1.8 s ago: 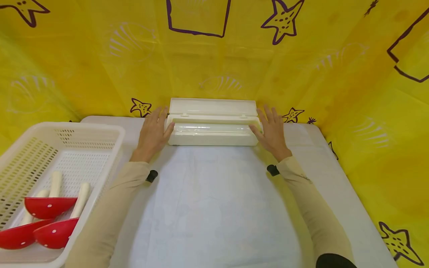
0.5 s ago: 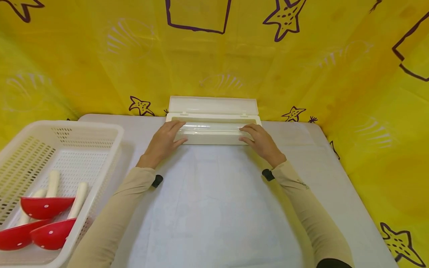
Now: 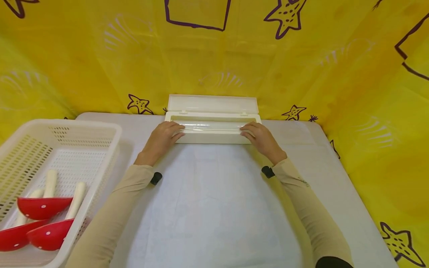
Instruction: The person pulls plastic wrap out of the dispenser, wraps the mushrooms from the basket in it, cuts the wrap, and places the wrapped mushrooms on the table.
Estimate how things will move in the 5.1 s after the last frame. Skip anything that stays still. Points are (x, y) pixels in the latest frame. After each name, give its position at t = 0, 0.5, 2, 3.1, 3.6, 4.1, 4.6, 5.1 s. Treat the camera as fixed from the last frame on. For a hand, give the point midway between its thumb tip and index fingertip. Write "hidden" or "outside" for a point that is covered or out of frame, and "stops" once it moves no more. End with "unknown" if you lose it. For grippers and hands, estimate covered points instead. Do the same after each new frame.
clear plastic wrap: (212, 129) (213, 128) (213, 126) (213, 121) (214, 120) (214, 118) (215, 116) (215, 114)
left hand: (181, 131) (180, 129) (177, 124) (176, 115) (175, 112) (174, 109) (173, 106) (173, 103)
right hand: (239, 133) (240, 130) (244, 125) (247, 116) (249, 114) (251, 111) (252, 107) (255, 105)

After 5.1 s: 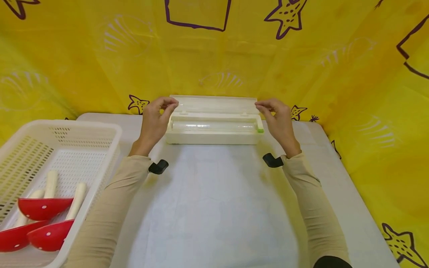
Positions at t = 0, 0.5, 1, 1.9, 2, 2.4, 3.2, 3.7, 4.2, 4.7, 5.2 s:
clear plastic wrap: (216, 115) (216, 113) (217, 112) (219, 109) (219, 109) (218, 113) (219, 133) (217, 150) (215, 161) (214, 164) (213, 166)
left hand: (173, 103) (172, 100) (171, 97) (166, 88) (165, 88) (161, 97) (157, 135) (157, 171) (161, 190) (166, 203) (168, 208)
right hand: (255, 105) (258, 103) (261, 101) (271, 96) (272, 96) (276, 104) (280, 142) (271, 169) (263, 193) (258, 199) (253, 204)

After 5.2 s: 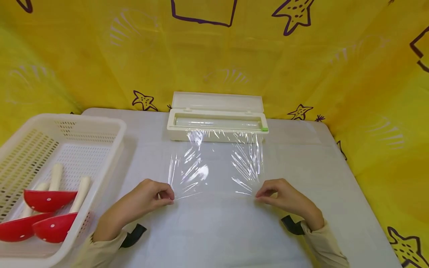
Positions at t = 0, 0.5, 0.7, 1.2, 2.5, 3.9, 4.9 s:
left hand: (170, 204) (169, 211) (168, 213) (166, 213) (137, 197) (73, 214) (65, 222)

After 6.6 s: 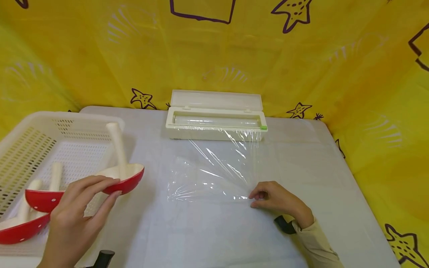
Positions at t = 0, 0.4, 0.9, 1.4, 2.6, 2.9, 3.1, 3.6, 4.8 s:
red-capped toy mushroom: (123, 173) (144, 168) (167, 163) (179, 160) (208, 161) (207, 159) (208, 159) (208, 158) (213, 160)
left hand: (112, 191) (136, 184) (159, 179) (173, 173) (199, 167) (200, 159) (202, 160) (203, 162) (197, 163)

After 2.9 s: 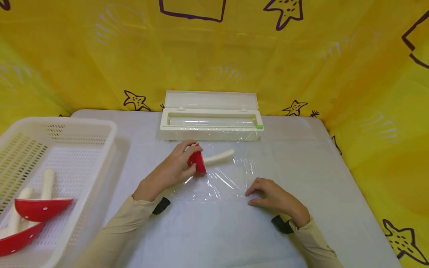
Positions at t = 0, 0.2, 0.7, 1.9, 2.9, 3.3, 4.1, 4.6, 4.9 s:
clear plastic wrap: (211, 170) (211, 170) (212, 169) (212, 170) (212, 171) (212, 170) (211, 164) (212, 160) (212, 156)
left hand: (195, 160) (198, 161) (199, 163) (193, 165) (170, 198) (165, 202) (164, 186) (165, 178) (164, 170)
right hand: (247, 203) (247, 202) (246, 203) (246, 203) (247, 203) (248, 202) (248, 193) (250, 183) (250, 174)

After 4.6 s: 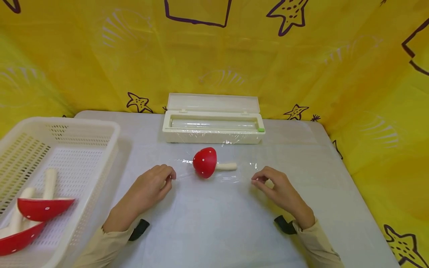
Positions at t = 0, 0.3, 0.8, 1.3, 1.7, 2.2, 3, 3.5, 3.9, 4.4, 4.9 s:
clear plastic wrap: (214, 162) (214, 157) (214, 152) (216, 149) (216, 147) (216, 147) (217, 146) (216, 146) (217, 145) stops
red-capped toy mushroom: (210, 163) (210, 160) (210, 152) (210, 151) (211, 150) (211, 150) (212, 150) (213, 150) (213, 149) (212, 145) (211, 143)
left hand: (167, 180) (166, 171) (168, 159) (175, 148) (179, 142) (181, 138) (200, 146) (200, 145) (197, 142) (199, 140) (205, 146)
right hand: (252, 185) (251, 177) (252, 161) (248, 147) (246, 140) (242, 140) (237, 144) (223, 159) (227, 156) (228, 153) (229, 152)

